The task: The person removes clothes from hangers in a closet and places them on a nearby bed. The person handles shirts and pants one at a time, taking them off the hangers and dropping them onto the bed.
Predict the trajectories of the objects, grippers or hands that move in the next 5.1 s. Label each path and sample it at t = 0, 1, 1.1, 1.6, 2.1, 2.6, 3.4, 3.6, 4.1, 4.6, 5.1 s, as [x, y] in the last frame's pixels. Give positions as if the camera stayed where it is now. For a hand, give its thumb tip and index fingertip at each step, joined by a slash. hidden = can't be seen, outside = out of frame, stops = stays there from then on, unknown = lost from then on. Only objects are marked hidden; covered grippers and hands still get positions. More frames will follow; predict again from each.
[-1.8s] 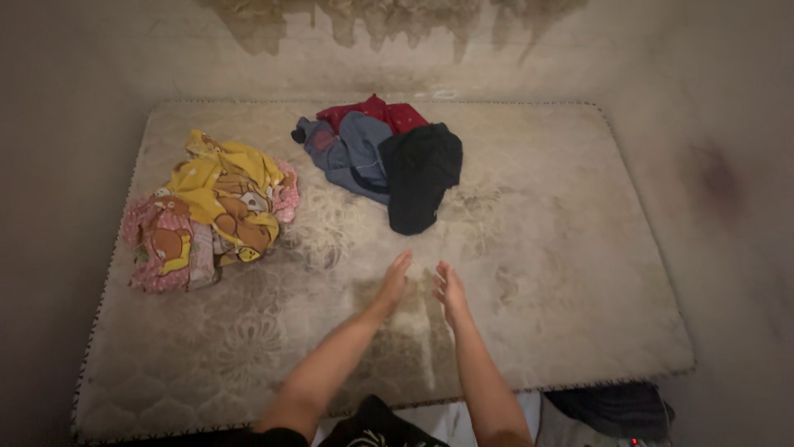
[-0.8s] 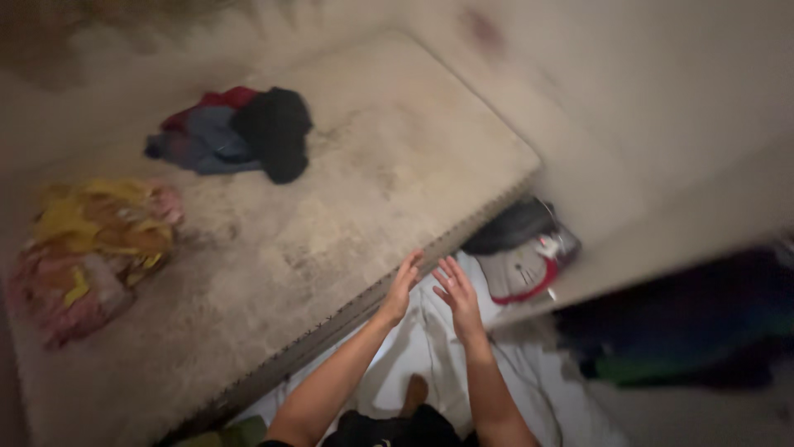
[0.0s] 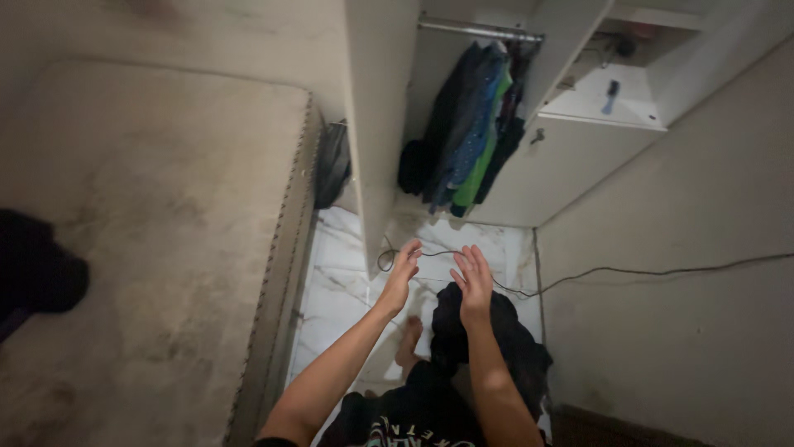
dark gray shirt on hanger: [449, 118] [460, 104] [461, 109] [458, 113] [452, 118] [439, 193] [308, 292] [262, 318] [208, 368] [81, 370] outside
left hand: [412, 258]/[416, 242] [456, 138]/[451, 138] [462, 144]/[455, 142] [450, 148]/[445, 140] [444, 155]/[440, 146] [431, 201]/[422, 195] [218, 344]/[226, 358] [176, 392]/[189, 407] outside outside outside
right hand: [471, 264]/[474, 248] [468, 144]/[476, 142] [468, 147]/[474, 147] [475, 153]/[481, 147] [471, 140]/[484, 135] [465, 169]/[468, 161] [356, 206]/[335, 208] [296, 212]/[280, 219] [240, 284]/[253, 295] [46, 313]/[75, 314] outside

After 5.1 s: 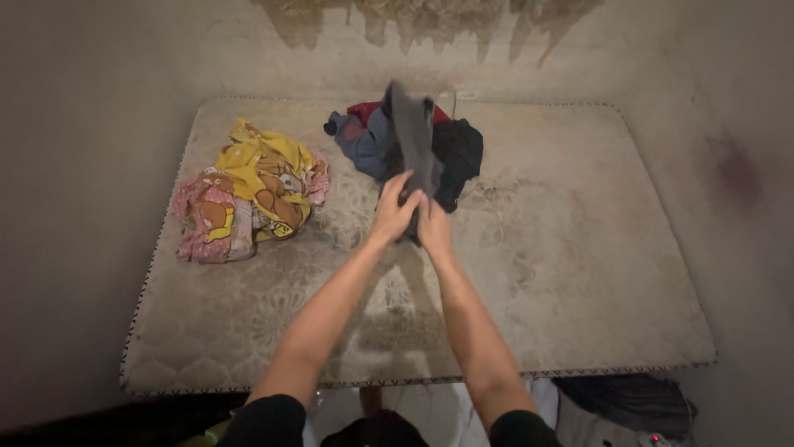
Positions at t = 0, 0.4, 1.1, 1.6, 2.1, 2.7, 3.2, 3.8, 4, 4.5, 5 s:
dark gray shirt on hanger: [411, 151] [400, 219] stops
left hand: [417, 195]/[409, 175] [412, 281]/[407, 266] [450, 357]/[452, 333] outside outside outside outside outside outside outside outside
right hand: [422, 202]/[420, 203] [431, 294]/[429, 293] [519, 379]/[502, 353] outside outside outside outside outside outside outside outside

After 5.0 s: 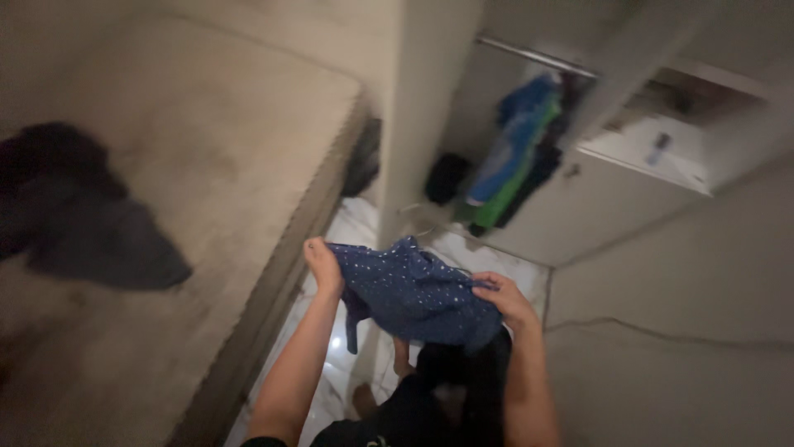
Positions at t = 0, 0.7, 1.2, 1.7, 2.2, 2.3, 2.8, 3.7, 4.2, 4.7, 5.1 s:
navy polka-dot shirt on hanger: [412, 296] [269, 254] [233, 250] [153, 193] [174, 187] stops
blue and gray collared shirt on hanger: [515, 137] [515, 137] [515, 137] [515, 137] [515, 137] [515, 137] [515, 137] [515, 137] [515, 137] [549, 125] [538, 127]
left hand: [316, 239]/[326, 243] [133, 302]/[133, 300] [87, 272]/[90, 279] outside [153, 220]/[151, 231] [184, 231]/[185, 238] [237, 243]/[238, 234] [472, 256]/[476, 252] [523, 222]/[523, 221] [520, 161]/[524, 168] [516, 152]/[515, 159]
right hand: [474, 291]/[471, 278] [315, 172]/[308, 167] [259, 152]/[259, 153] [193, 87]/[196, 88] [247, 211]/[257, 208] [254, 220]/[262, 219] [273, 221]/[267, 220] [519, 276]/[515, 270] [552, 242]/[548, 237] [528, 166]/[537, 160] [519, 155]/[521, 159]

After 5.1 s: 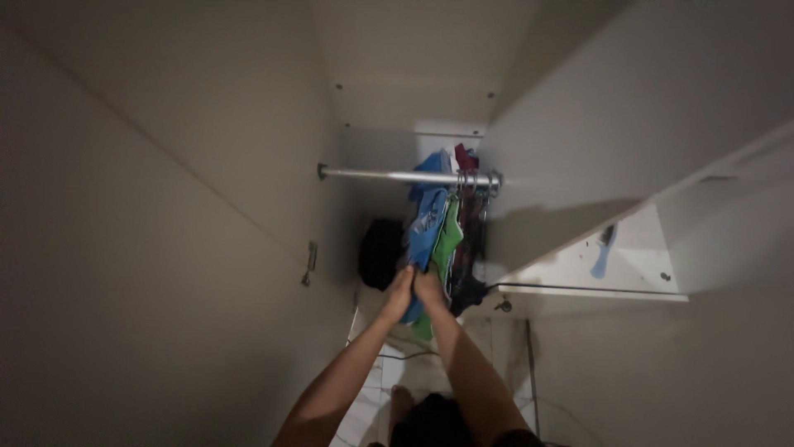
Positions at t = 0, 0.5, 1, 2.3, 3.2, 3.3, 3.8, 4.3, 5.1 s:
blue and gray collared shirt on hanger: [424, 236] [418, 243] [427, 314] outside outside outside outside [57, 438] [57, 438]
left hand: [407, 268]/[415, 266] [388, 281]/[403, 283] [355, 362]/[367, 335] outside outside outside outside outside outside
right hand: [416, 263]/[425, 258] [422, 274]/[428, 270] [441, 376]/[445, 355] outside outside outside [41, 425]/[41, 423] outside outside

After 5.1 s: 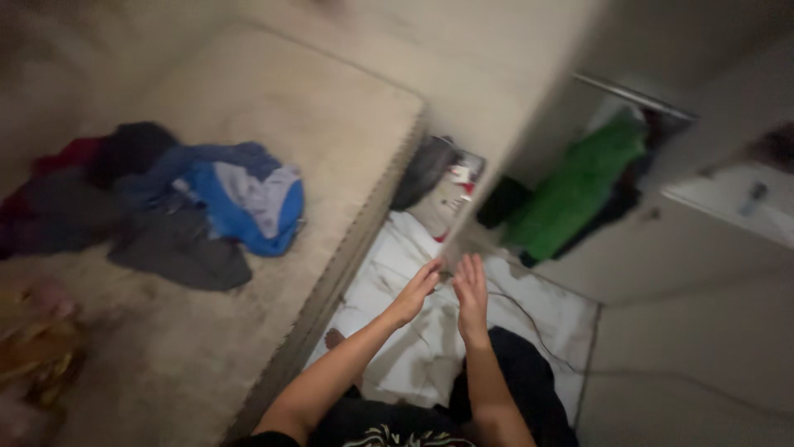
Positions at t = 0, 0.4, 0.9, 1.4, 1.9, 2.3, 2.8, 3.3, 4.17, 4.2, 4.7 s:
green shirt on hanger: [577, 186] [577, 186] [577, 186] [576, 172] [573, 174] [570, 178] [571, 172] [558, 176] [435, 267] [424, 270] [359, 281]
left hand: [434, 273]/[440, 260] [535, 290]/[536, 278] [581, 244]/[577, 239] [580, 183]/[573, 185] [567, 177]/[564, 184] [576, 173]/[572, 182] [588, 167]/[579, 164] [579, 167]/[576, 162] [410, 240]/[411, 233] [400, 243]/[401, 236] [282, 265]/[278, 257]
right hand: [459, 277]/[475, 254] [559, 306]/[577, 292] [598, 255]/[600, 249] [586, 184]/[592, 177] [581, 175]/[596, 171] [578, 185]/[594, 178] [575, 173]/[586, 168] [564, 189]/[567, 177] [508, 217]/[519, 203] [499, 220]/[509, 202] [389, 258]/[391, 259]

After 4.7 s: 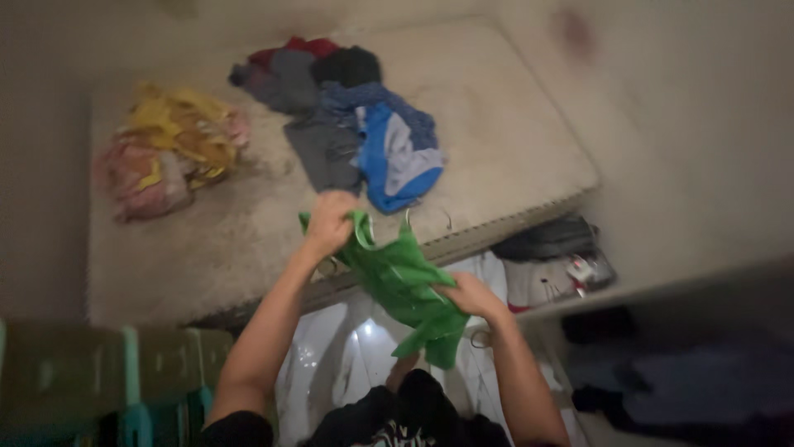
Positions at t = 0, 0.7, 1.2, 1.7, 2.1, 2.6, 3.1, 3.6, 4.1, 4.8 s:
green shirt on hanger: [399, 283] [286, 103] [337, 180] [340, 195] [340, 195] [340, 195] [340, 195] [340, 195] hidden hidden
pale blue shirt on hanger: [695, 379] [695, 379] [695, 379] [695, 379] [695, 379] [695, 379] [695, 379] [695, 379] [700, 355] [694, 358]
left hand: [354, 222]/[357, 213] [340, 133]/[311, 118] [377, 190]/[361, 184] [415, 216]/[411, 212] [461, 280]/[468, 265] [549, 426]/[561, 412] outside [676, 411]/[673, 408] [692, 361]/[682, 355] [689, 379]/[692, 374]
right hand: [436, 290]/[438, 291] [333, 131]/[334, 137] [371, 198]/[377, 192] [418, 222]/[407, 220] [467, 284]/[472, 269] [558, 441]/[562, 420] outside [679, 419]/[686, 416] [688, 363]/[713, 374] [663, 361]/[679, 363]

